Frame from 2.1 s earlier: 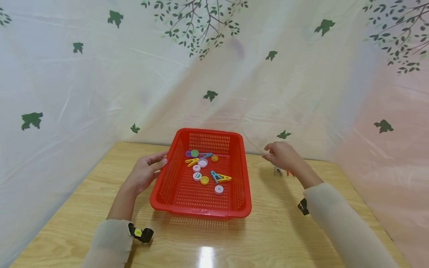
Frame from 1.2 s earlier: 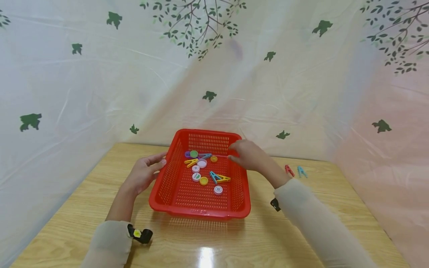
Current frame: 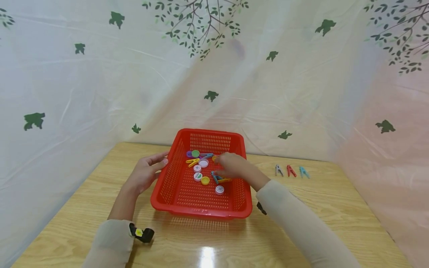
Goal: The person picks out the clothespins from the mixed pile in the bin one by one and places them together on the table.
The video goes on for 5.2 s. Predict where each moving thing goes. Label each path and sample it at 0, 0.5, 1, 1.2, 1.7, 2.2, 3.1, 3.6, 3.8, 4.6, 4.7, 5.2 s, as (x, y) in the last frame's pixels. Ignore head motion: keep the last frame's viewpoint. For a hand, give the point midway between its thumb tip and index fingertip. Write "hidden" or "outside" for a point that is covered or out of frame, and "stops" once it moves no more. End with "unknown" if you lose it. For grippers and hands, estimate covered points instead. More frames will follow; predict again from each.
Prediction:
turquoise clothespin: (215, 176) (215, 175) (214, 175) (213, 176) (208, 180) (204, 181) (203, 172) (206, 164) (211, 161) (229, 155) (233, 153) (249, 150)
right hand: (215, 172) (216, 182) (216, 182) (215, 183) (211, 184) (209, 184) (208, 174) (210, 167) (215, 164) (234, 159) (237, 158) (251, 155)

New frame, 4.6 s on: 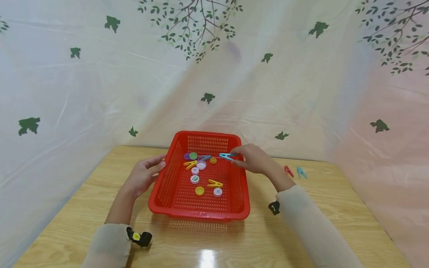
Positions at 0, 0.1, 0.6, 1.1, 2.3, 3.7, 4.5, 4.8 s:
turquoise clothespin: (227, 156) (230, 154) (246, 151) (263, 154) (262, 171) stops
right hand: (232, 161) (234, 159) (249, 156) (265, 160) (265, 177) (262, 172) (257, 157) (246, 154)

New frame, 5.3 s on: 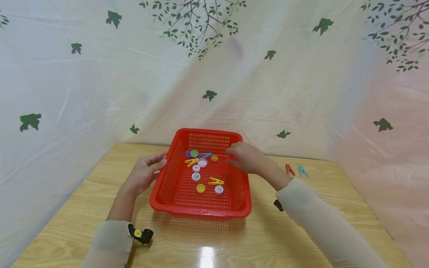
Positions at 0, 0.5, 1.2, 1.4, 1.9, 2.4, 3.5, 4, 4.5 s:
right hand: (227, 161) (215, 177) (212, 186) (211, 186) (211, 188) (210, 187) (209, 190) (209, 191) (209, 188)

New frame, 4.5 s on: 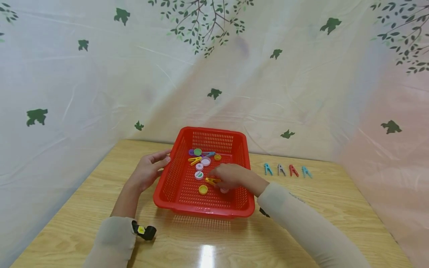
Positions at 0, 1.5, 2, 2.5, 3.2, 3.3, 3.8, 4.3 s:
yellow clothespin: (212, 181) (208, 176) (209, 174) (216, 166) (233, 159) (236, 159) (254, 157) (274, 159)
right hand: (211, 184) (210, 179) (210, 177) (217, 169) (235, 162) (237, 162) (255, 160) (274, 162)

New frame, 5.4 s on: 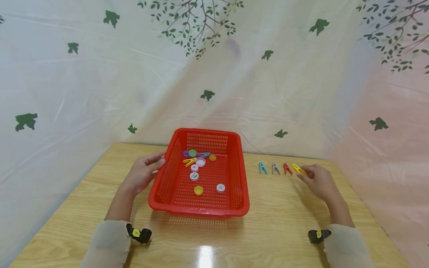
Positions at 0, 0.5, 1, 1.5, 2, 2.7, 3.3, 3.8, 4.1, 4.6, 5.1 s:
yellow clothespin: (299, 169) (304, 175) (305, 181) stops
right hand: (299, 171) (305, 178) (306, 184) (306, 186) (308, 185) (305, 179) (291, 162) (270, 143) (256, 136) (233, 125) (207, 133)

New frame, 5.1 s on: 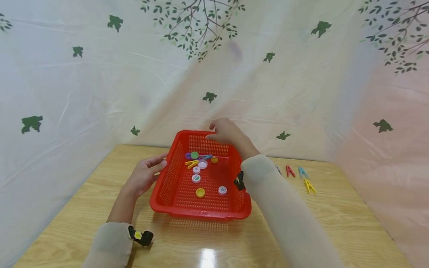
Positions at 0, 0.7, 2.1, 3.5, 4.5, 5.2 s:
grey-blue clothespin: (206, 157) (206, 157) hidden (208, 171) (207, 171) (202, 162)
yellow clothespin: (192, 163) (192, 163) (191, 164) (201, 178) stops
right hand: (209, 135) (196, 147) (191, 165) (206, 171) (207, 171) (201, 162)

